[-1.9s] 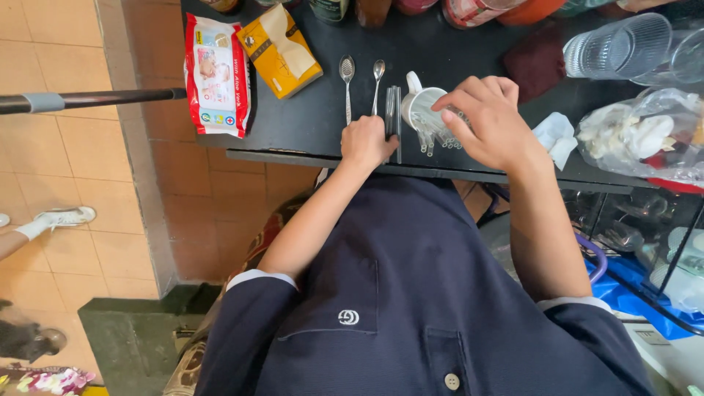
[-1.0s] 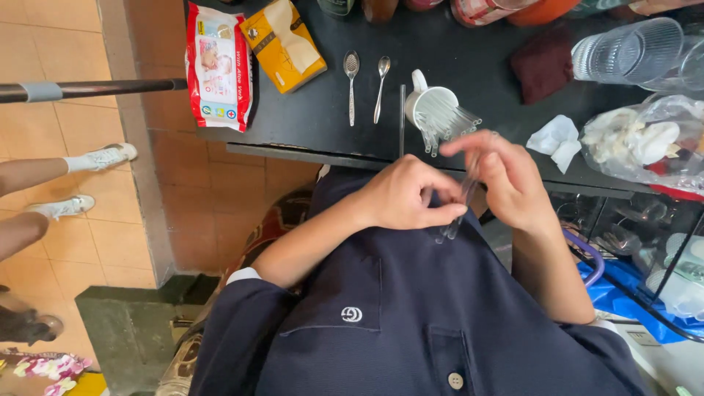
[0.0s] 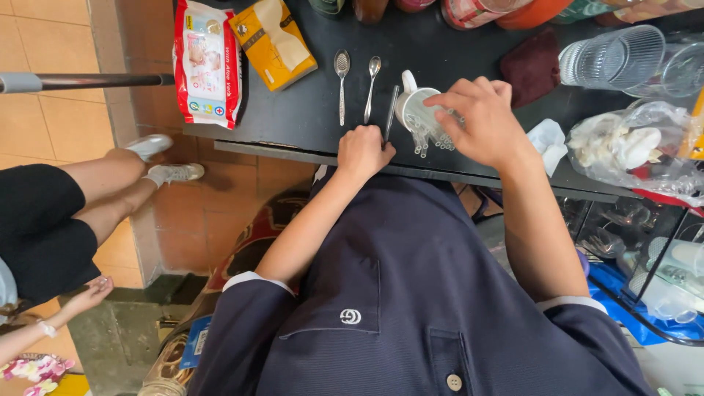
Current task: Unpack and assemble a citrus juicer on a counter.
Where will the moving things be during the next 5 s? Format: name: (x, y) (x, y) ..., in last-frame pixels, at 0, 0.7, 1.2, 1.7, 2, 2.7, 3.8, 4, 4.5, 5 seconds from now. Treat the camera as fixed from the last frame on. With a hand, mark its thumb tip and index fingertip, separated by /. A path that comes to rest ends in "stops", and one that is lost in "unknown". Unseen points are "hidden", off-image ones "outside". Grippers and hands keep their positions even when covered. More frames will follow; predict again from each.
white mug: (418, 108) (418, 108) (418, 108) (418, 108) (418, 108) (418, 108) (418, 108) (418, 108) (423, 153) (587, 236)
single clear straw: (389, 119) (464, 129) hidden hidden hidden hidden hidden hidden hidden hidden
pair of metal spoons: (356, 84) (356, 84) (338, 88) (341, 85) (379, 106) (418, 104) (422, 108) (432, 118) (435, 125) (553, 199)
left hand: (387, 146)/(375, 148) (400, 153)/(392, 137) (345, 107)/(329, 92) (341, 105)/(330, 104) (386, 149)/(384, 143) (359, 136)/(359, 122) (381, 144)/(382, 134) (397, 147)/(387, 111) (407, 141)/(387, 104) (467, 180)/(480, 149)
right hand: (440, 118)/(430, 106) (525, 109)/(508, 114) (425, 110)/(415, 104) (430, 109)/(419, 83) (454, 139)/(441, 114) (445, 109)/(450, 102) (428, 102)/(440, 96) (443, 94)/(441, 91) (461, 172)/(479, 136) (442, 207)/(516, 171)

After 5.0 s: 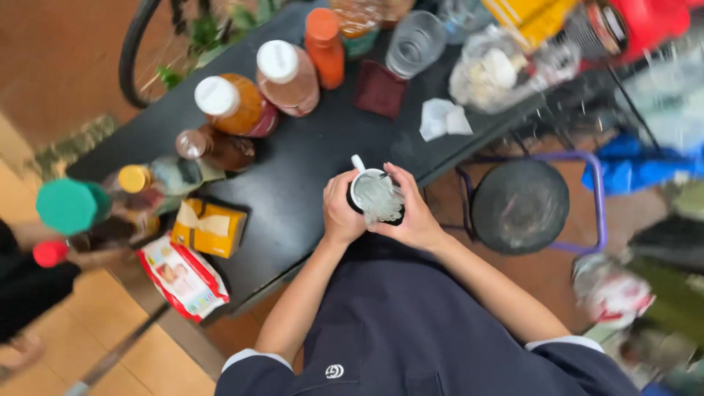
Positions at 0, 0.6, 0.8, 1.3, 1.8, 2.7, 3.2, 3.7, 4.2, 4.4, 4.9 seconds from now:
white mug: (371, 190) (565, 159) (628, 123) outside outside outside outside outside hidden hidden hidden
pair of metal spoons: (382, 175) (521, 172) (574, 147) outside hidden hidden hidden hidden hidden hidden hidden
left hand: (375, 196)/(359, 173) (485, 192)/(496, 151) (526, 178)/(542, 131) (543, 126)/(555, 99) (560, 111)/(572, 86) (547, 104)/(556, 82) (544, 106)/(554, 86) (535, 116)/(548, 101) (514, 160)/(529, 150) (495, 171)/(505, 163) (530, 165)/(538, 161)
right hand: (370, 227)/(389, 166) (475, 189)/(512, 167) (526, 163)/(565, 140) (664, 21)/outside outside outside outside (592, 63)/(629, 37) (522, 201)/(537, 193) (533, 221)/(545, 215) (616, 197)/(628, 192)

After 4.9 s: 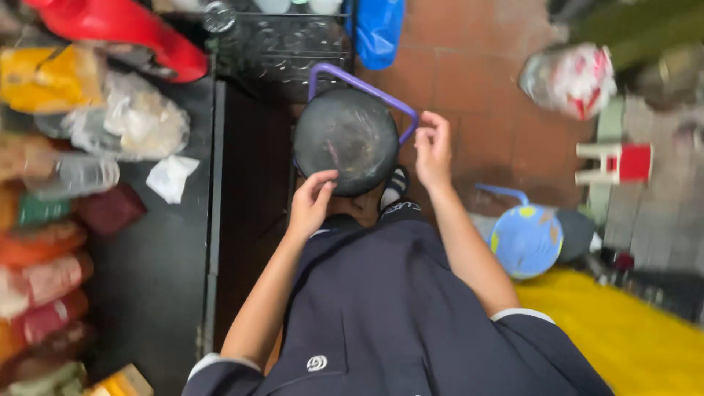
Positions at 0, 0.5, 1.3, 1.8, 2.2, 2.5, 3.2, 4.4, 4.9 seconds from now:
blue plastic bag: (380, 31) (380, 31) (430, 15) (445, 3) outside outside (445, 9) outside outside
left hand: (330, 185)/(335, 173) (405, 137)/(409, 128) (461, 100)/(458, 90) (456, 101)/(455, 93) (460, 98)/(460, 90) (455, 97)/(455, 88) (455, 59)/(457, 46) outside outside
right hand: (420, 131)/(426, 116) (468, 34)/(461, 17) outside outside outside outside outside outside outside

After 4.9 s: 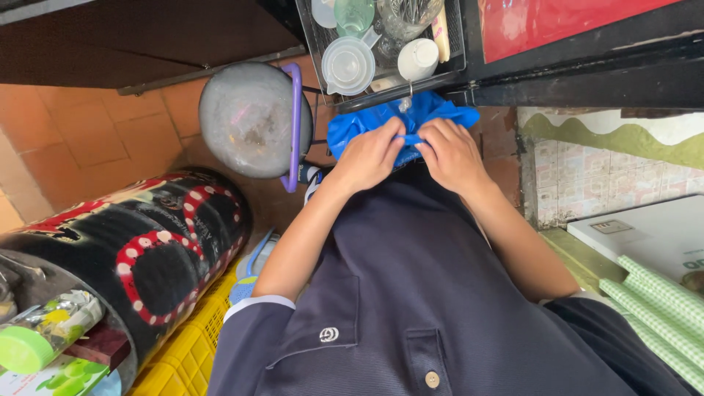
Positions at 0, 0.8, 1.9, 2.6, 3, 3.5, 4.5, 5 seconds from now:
blue plastic bag: (401, 125) (406, 130) (349, 194) (248, 223) (204, 173) (245, 133) (242, 121) (297, 104)
clear juicer jug with reamer and lid: hidden hidden (346, 206) (235, 231) (197, 179) (247, 138) hidden hidden
left hand: (402, 141)/(399, 136) (398, 141)/(403, 130) (304, 199)/(315, 221) (136, 246)/(181, 234) (123, 189)/(157, 179) (208, 140)/(227, 142) (222, 154)/(212, 132) (235, 130)/(223, 120)
right hand: (419, 144)/(424, 138) (419, 149)/(422, 143) (409, 220)/(396, 215) (343, 230)/(322, 230) (282, 170)/(265, 171) (301, 141)/(295, 140) (240, 133)/(231, 112) (274, 123)/(264, 97)

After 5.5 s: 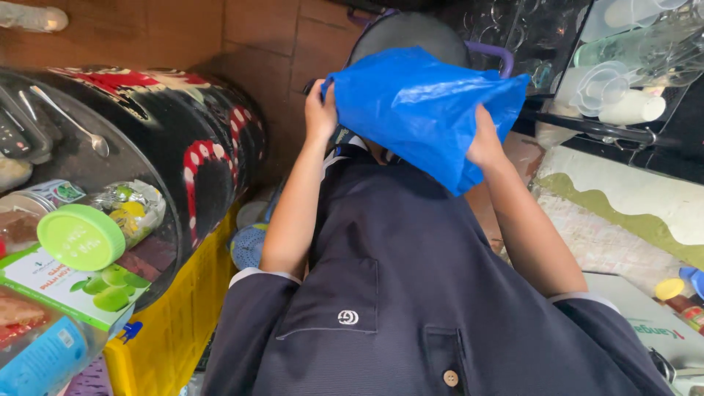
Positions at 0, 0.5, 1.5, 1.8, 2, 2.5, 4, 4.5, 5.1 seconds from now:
blue plastic bag: (424, 110) (376, 109) (381, 108) (374, 102) (374, 99) (364, 96) (370, 142) (387, 131) (387, 131)
clear juicer jug with reamer and lid: hidden (480, 115) (580, 134) (550, 138) (545, 136) (538, 128) (547, 139) (532, 148) (523, 151)
white juicer motor base with cord: hidden hidden hidden (399, 101) hidden hidden (403, 151) (345, 132) (337, 31)
left hand: (332, 85)/(334, 84) (334, 102)/(326, 91) (393, 125)/(394, 97) (390, 86)/(389, 80) (387, 98)/(389, 90) (392, 81)/(398, 66) (404, 150)/(397, 109) (310, 146)/(323, 84) (280, 43)/(314, 9)
right hand: (452, 116)/(449, 93) (521, 109)/(518, 83) (636, 162)/(593, 86) (605, 162)/(566, 115) (602, 147)/(574, 121) (589, 136)/(569, 108) (590, 166)/(551, 103) (572, 143)/(539, 109) (550, 166)/(559, 134)

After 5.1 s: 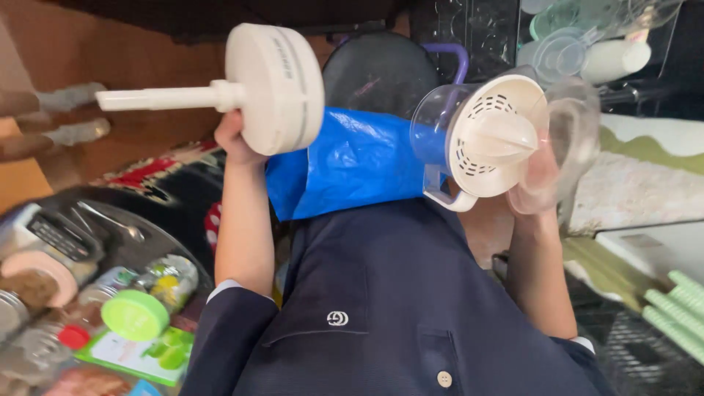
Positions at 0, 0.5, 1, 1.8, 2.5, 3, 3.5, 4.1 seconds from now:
clear juicer jug with reamer and lid: (489, 139) (479, 135) (487, 138) (443, 157) (438, 84) (432, 87) (432, 80) (426, 69)
white juicer motor base with cord: (272, 90) (382, 71) (375, 22) outside outside outside outside outside
left hand: (232, 113)/(259, 74) (350, 78)/(362, 64) (330, 32)/(350, 26) outside outside outside outside (424, 111)/(461, 47)
right hand: (519, 147)/(523, 112) (518, 140)/(515, 118) (521, 143)/(521, 124) (476, 174)/(470, 158) (464, 90)/(467, 75) (455, 96)/(461, 81) (456, 93)/(461, 84) (427, 80)/(438, 67)

